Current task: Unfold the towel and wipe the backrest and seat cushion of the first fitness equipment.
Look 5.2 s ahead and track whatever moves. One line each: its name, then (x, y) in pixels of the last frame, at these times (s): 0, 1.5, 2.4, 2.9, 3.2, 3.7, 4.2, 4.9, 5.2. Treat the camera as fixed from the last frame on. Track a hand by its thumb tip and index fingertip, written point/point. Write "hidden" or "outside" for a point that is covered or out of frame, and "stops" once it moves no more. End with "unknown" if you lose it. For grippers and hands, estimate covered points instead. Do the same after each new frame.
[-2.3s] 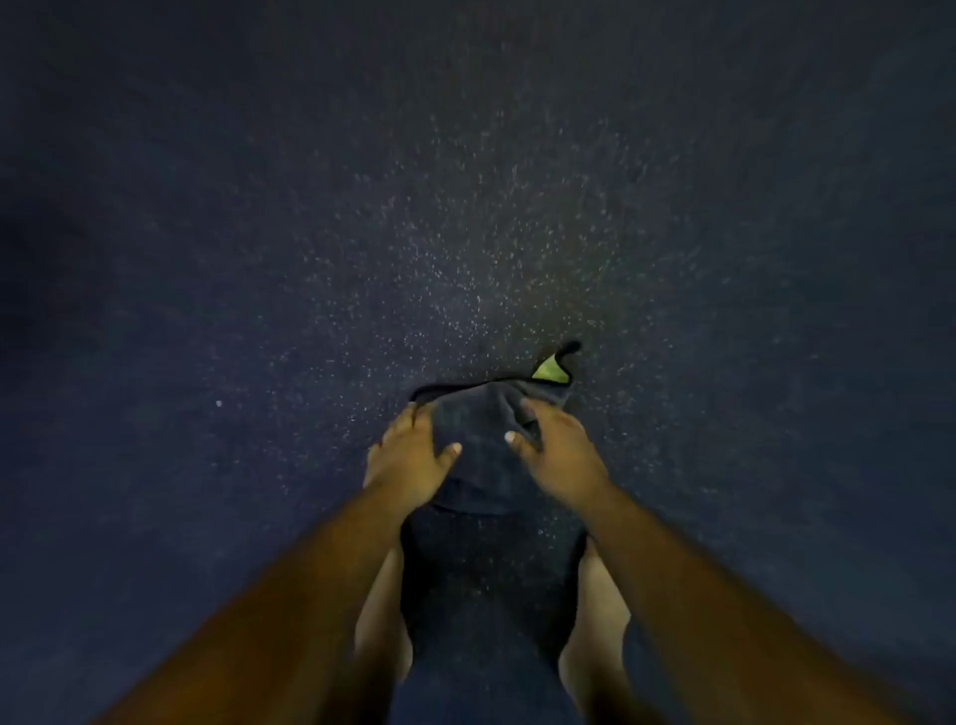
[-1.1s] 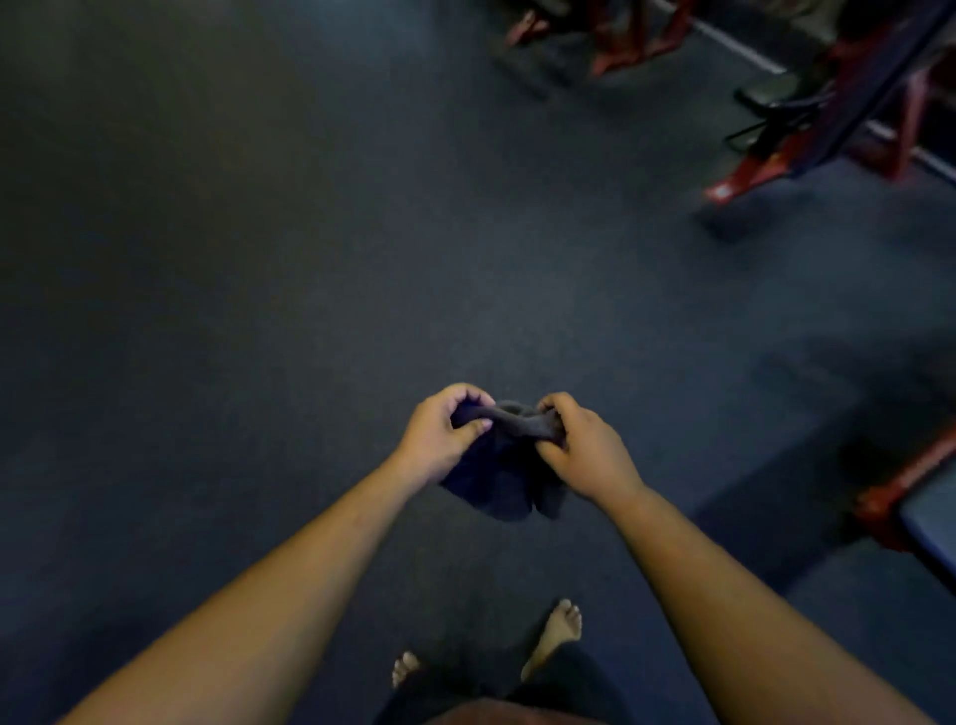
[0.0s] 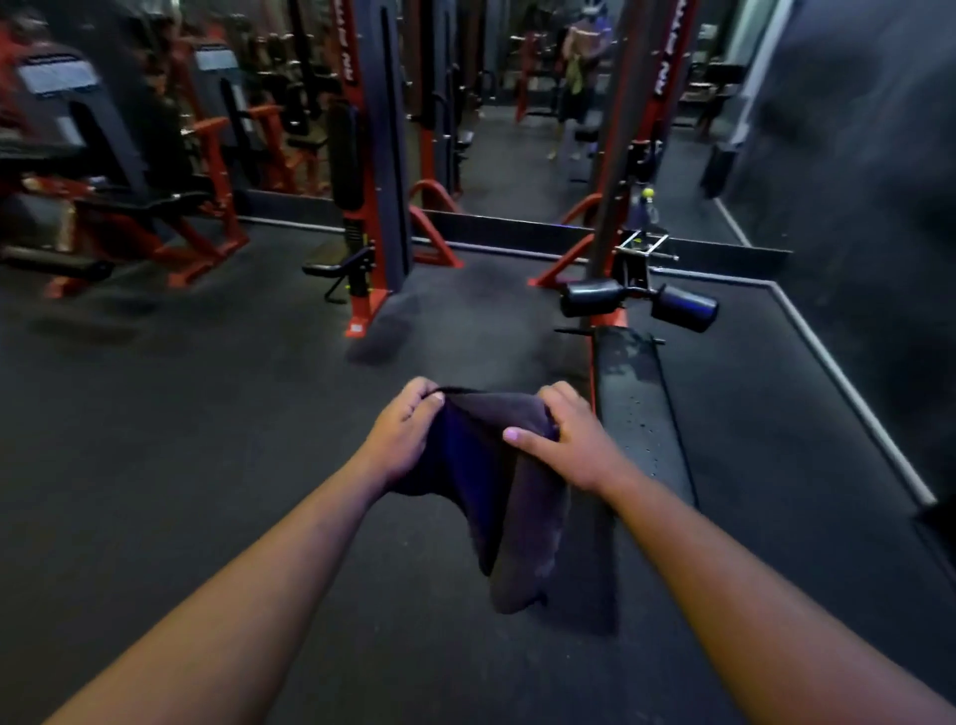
green and gray microfiber towel: (493, 478) (576, 294) (641, 413) (654, 437) (648, 446) (662, 484) (662, 474) (665, 488) (662, 487)
left hand: (441, 397)/(443, 410) (592, 240)/(600, 239) (626, 397)/(632, 393) (640, 422)/(633, 420) (628, 417)/(631, 409) (630, 444)/(642, 431) stops
right hand: (507, 431)/(534, 427) (600, 276)/(606, 288) (669, 411)/(682, 414) (673, 420)/(699, 424) (628, 431)/(654, 426) (651, 473)/(680, 473) (642, 457)/(672, 462) (648, 476)/(679, 476) (651, 474)/(683, 475)

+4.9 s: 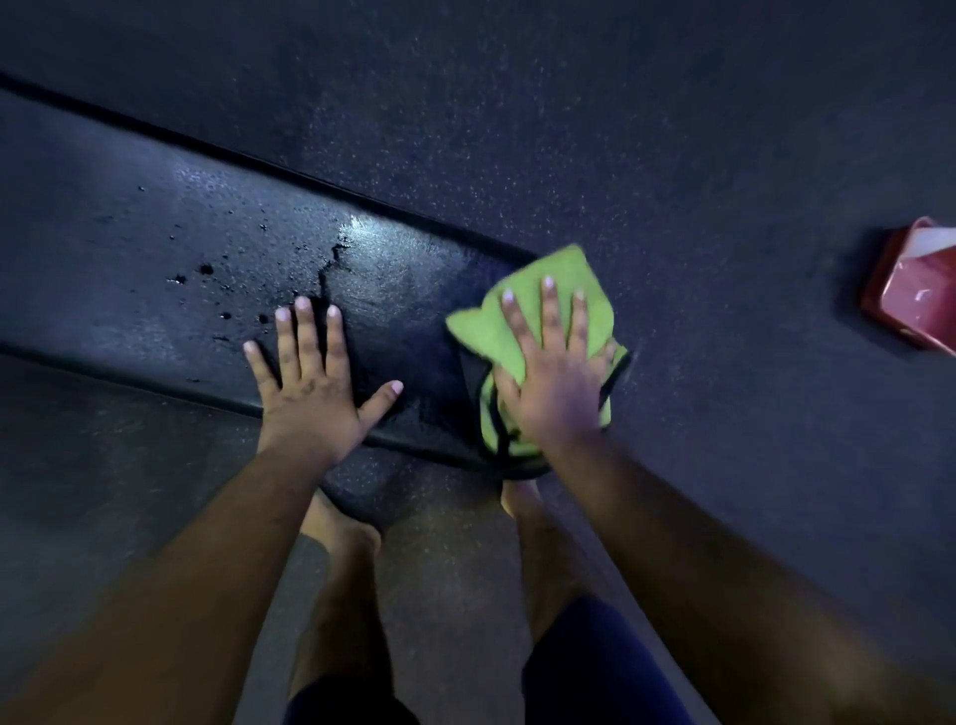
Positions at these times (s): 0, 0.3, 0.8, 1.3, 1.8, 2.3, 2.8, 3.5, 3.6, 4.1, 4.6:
green and gray microfiber towel: (542, 351) (533, 355) (535, 323) (494, 346) (418, 366) (307, 278) (134, 221) (11, 167) (29, 176) outside outside
left hand: (397, 381)/(325, 309) (397, 378)/(323, 307) (395, 380)/(323, 308) (392, 378)/(324, 306) (293, 374)/(225, 322) (247, 371)/(147, 305) (74, 335)/outside outside outside outside outside
right hand: (491, 369)/(511, 295) (481, 354)/(500, 276) (479, 326)/(493, 245) (437, 365)/(458, 281) (363, 406)/(353, 316) (234, 298)/(229, 209) (66, 236)/(36, 134) outside outside outside outside

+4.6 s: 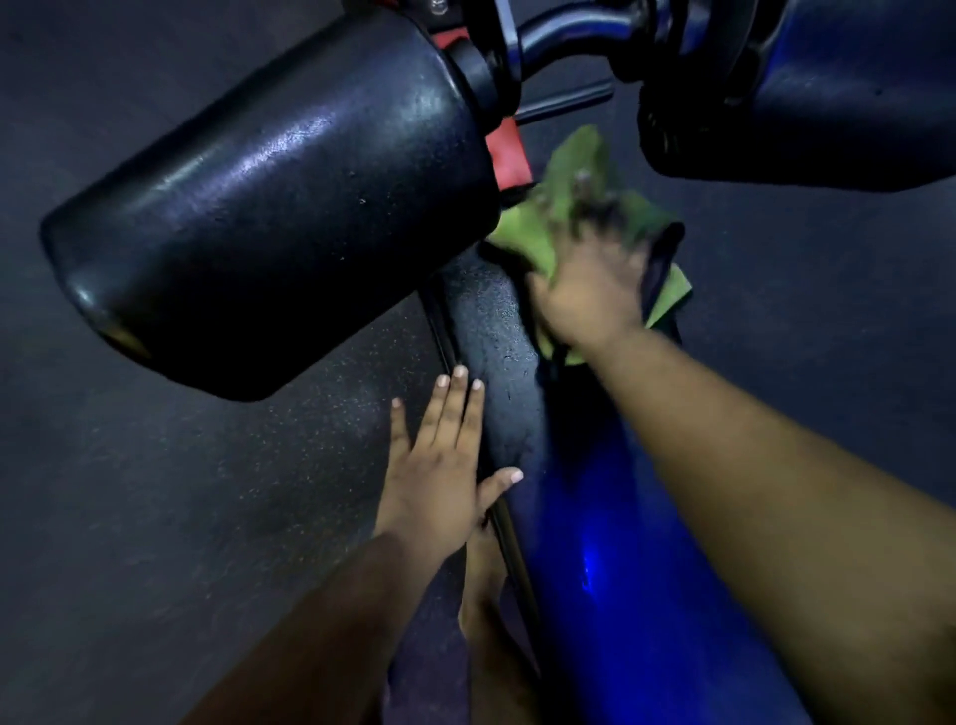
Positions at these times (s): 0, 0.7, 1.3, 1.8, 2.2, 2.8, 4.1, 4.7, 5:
green and gray microfiber towel: (589, 247) (531, 309) (556, 344) (540, 386) (568, 305) (626, 351) (669, 636) (705, 668) outside
left hand: (513, 463)/(466, 382) (518, 491)/(435, 377) (520, 499)/(439, 377) (508, 518)/(420, 401) (510, 510)/(455, 360) (517, 509)/(465, 356) (491, 579)/(563, 454) (536, 683)/(624, 564) outside/(663, 629)
right hand: (527, 276)/(546, 210) (460, 314)/(472, 244) (492, 376)/(496, 294) (487, 434)/(465, 353) (514, 330)/(510, 253) (566, 375)/(586, 294) (602, 587)/(686, 564) (631, 617)/(707, 577) outside

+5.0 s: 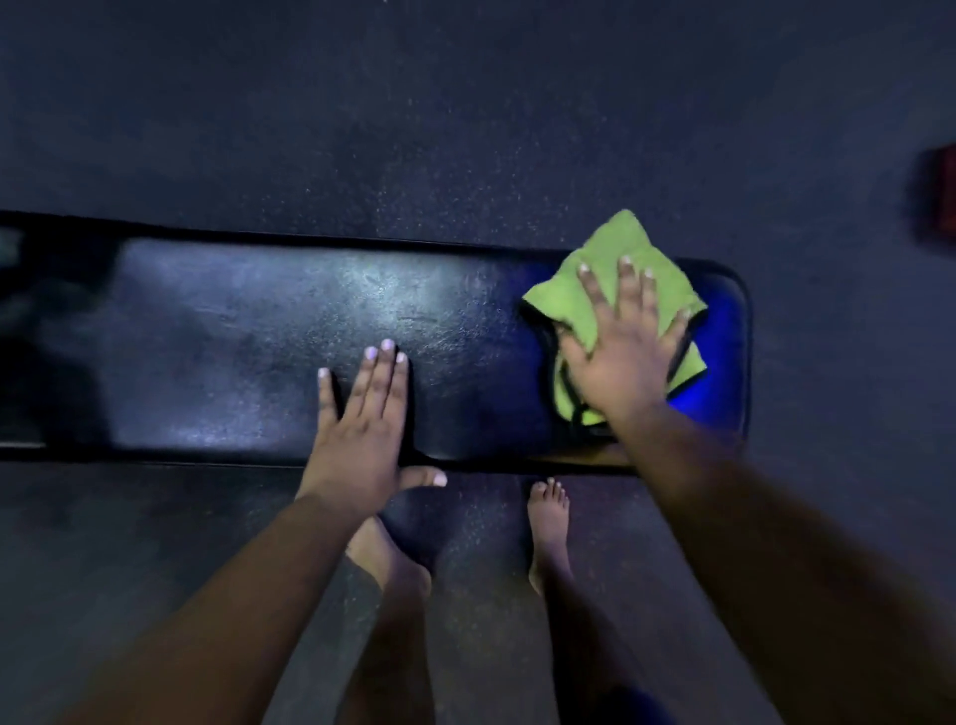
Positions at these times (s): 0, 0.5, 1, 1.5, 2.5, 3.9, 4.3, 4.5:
green and gray microfiber towel: (618, 323) (677, 426) (698, 372) (714, 358) (728, 697) outside outside outside
left hand: (448, 480)/(392, 357) (530, 471)/(476, 351) (609, 431)/(560, 338) (630, 428)/(586, 326) (797, 710)/(651, 604) outside outside outside
right hand: (562, 331)/(590, 269) (622, 467)/(640, 385) (666, 395)/(705, 316) (697, 382)/(698, 310) (698, 680)/(676, 521) outside outside outside

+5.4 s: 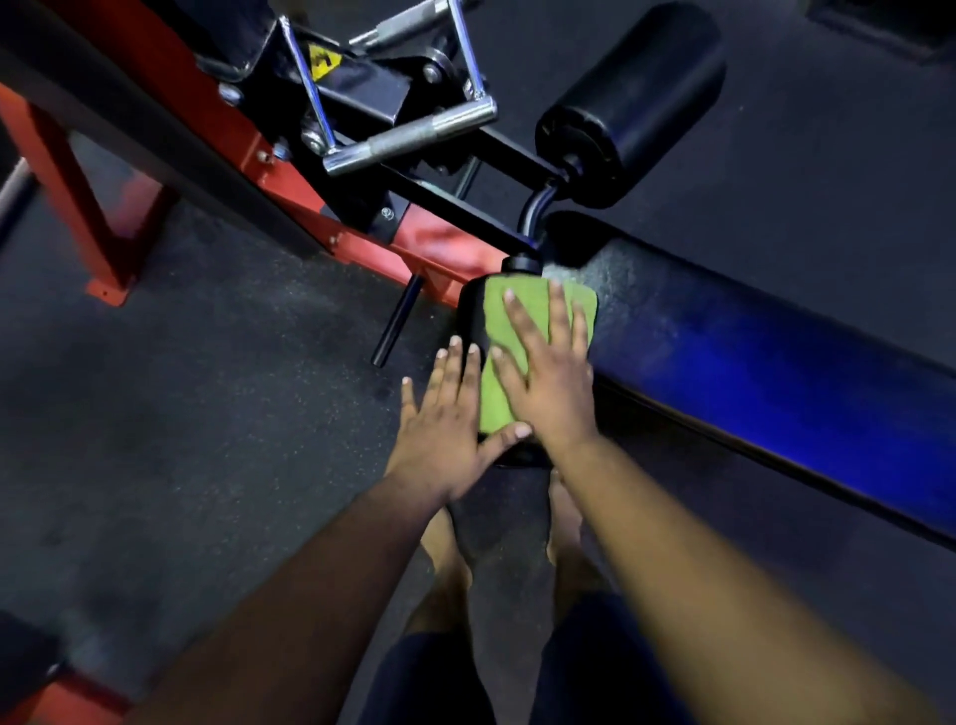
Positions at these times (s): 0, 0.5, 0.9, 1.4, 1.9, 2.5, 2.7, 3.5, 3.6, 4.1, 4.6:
green and gray microfiber towel: (535, 354) (544, 408) (540, 373) (657, 226) (655, 76) (663, 77) (642, 112) (639, 103) (648, 93) (658, 71) (662, 85)
left hand: (527, 424)/(471, 349) (538, 419)/(481, 341) (544, 397)/(471, 327) (632, 264)/(555, 202) (606, 176)/(549, 82) (598, 181)/(551, 85) (587, 184)/(551, 81) (593, 189)/(562, 102) (592, 192)/(553, 94) (588, 192)/(545, 85) (584, 196)/(541, 88)
right hand: (497, 352)/(512, 294) (537, 381)/(572, 337) (500, 384)/(493, 323) (647, 212)/(645, 153) (599, 48)/(606, 42) (618, 52)/(625, 30) (613, 97)/(620, 67) (589, 98)/(607, 56) (601, 70)/(604, 51) (609, 44)/(611, 45) (618, 37)/(620, 36)

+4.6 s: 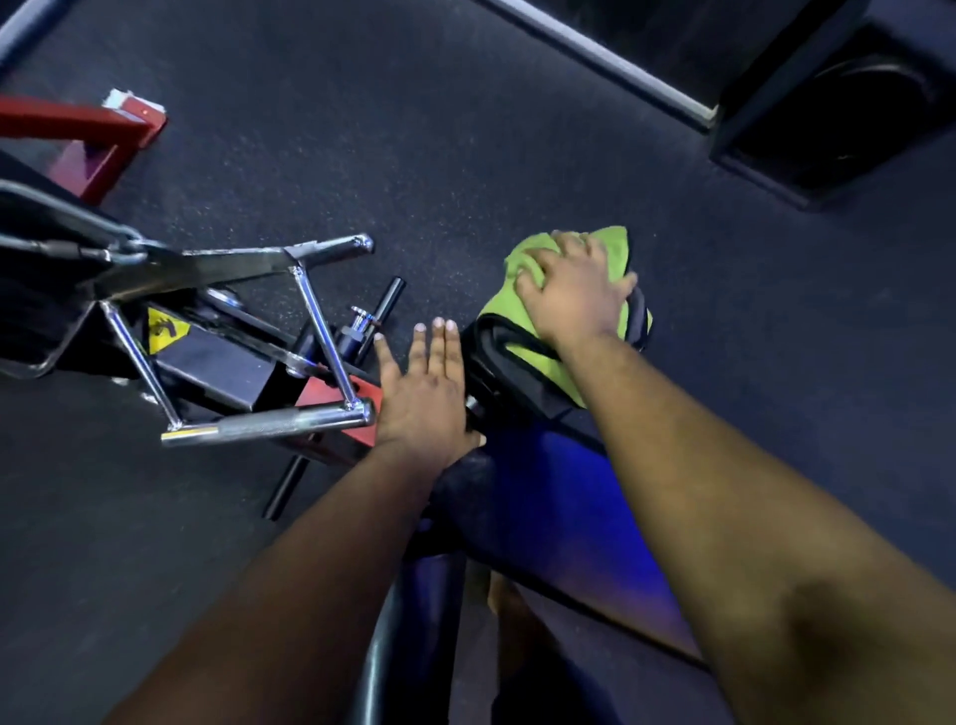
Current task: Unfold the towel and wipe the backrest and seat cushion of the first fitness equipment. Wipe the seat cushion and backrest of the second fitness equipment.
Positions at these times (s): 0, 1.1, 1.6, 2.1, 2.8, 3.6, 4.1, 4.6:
green and gray microfiber towel: (568, 318) outside hidden hidden hidden outside outside outside
left hand: (486, 428)/(442, 321) outside unknown
right hand: (524, 273)/(528, 259) outside/(548, 609) unknown

